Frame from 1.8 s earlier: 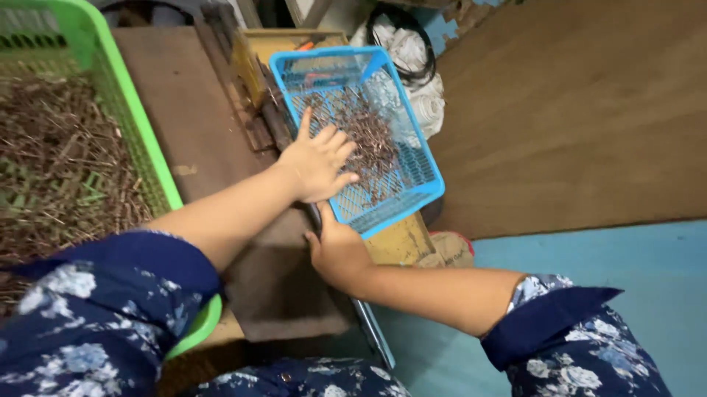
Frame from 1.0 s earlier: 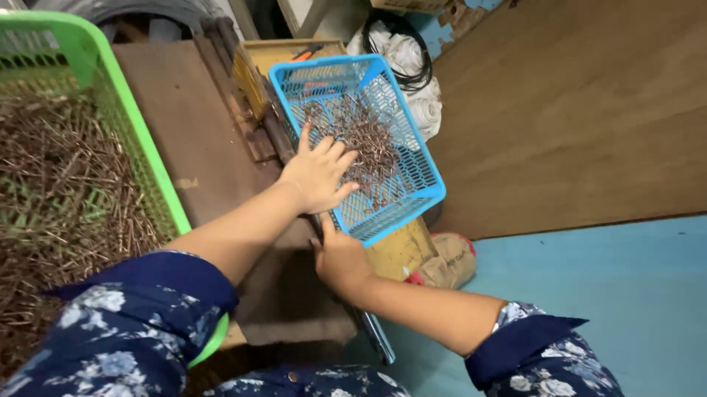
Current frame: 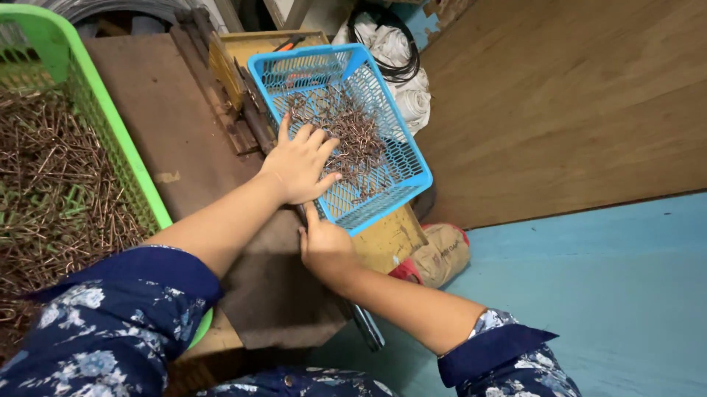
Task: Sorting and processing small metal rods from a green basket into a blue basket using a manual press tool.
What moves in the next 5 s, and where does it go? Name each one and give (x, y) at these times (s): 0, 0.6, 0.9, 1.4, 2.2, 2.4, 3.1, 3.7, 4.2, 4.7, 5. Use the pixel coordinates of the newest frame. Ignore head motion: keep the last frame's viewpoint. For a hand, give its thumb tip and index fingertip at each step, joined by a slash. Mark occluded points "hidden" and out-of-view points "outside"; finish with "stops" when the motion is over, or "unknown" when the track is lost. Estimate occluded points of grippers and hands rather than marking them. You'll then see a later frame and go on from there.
long steel press lever: (302, 213) (302, 211) (302, 214) (329, 183) (299, 210) (298, 209) (291, 207) (302, 202) (302, 208) (297, 202) (295, 199)
small bent copper-colored rod: hidden (226, 113) (226, 113) (246, 139) (180, 154) hidden hidden hidden hidden hidden hidden
left hand: (336, 176)/(332, 141) (215, 115)/(201, 103) (216, 113)/(215, 117) (227, 134)/(230, 137) (168, 157)/(153, 157) (233, 94)/(262, 65) (186, 164)/(192, 151) (89, 196)/(54, 178) (117, 218)/(62, 188) (113, 229)/(58, 199) (120, 232)/(68, 200)
right hand: (301, 232)/(308, 203) (303, 237)/(309, 193) (305, 248)/(305, 197) (331, 215)/(321, 159) (301, 234)/(308, 193) (301, 234)/(308, 192) (296, 237)/(301, 194) (309, 231)/(312, 187) (309, 240)/(311, 193) (307, 237)/(306, 190) (301, 233)/(301, 186)

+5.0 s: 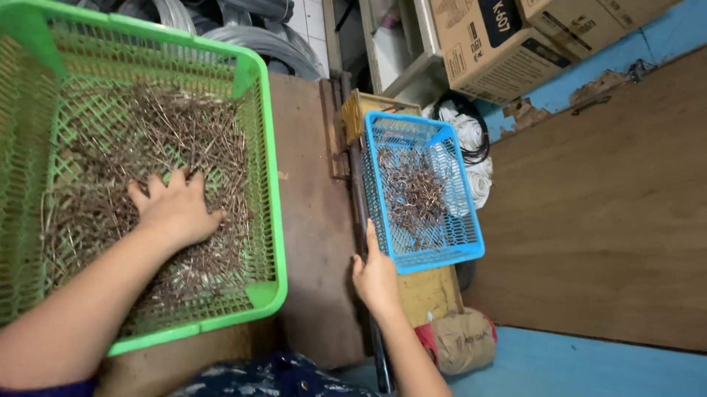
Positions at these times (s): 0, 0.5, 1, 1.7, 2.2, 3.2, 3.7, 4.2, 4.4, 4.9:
small bunch of copper-colored rods: hidden hidden hidden (187, 160) (195, 158) (199, 185) (186, 169) (189, 158) hidden hidden
left hand: (220, 212)/(194, 177) (218, 215)/(195, 178) (196, 204)/(187, 184) (189, 159)/(192, 153) (192, 157)/(202, 143) (191, 198)/(208, 171) (187, 186)/(194, 153) (193, 166)/(201, 138) (160, 159)/(176, 123) (198, 189)/(224, 160)

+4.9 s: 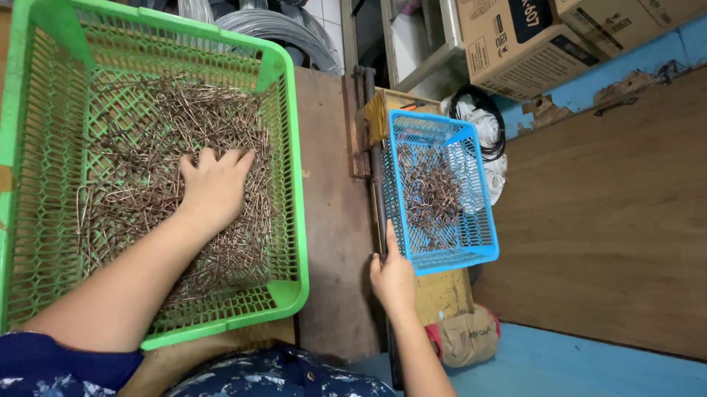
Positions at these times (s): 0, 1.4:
left hand: (223, 183)/(249, 154) (209, 137)/(210, 127)

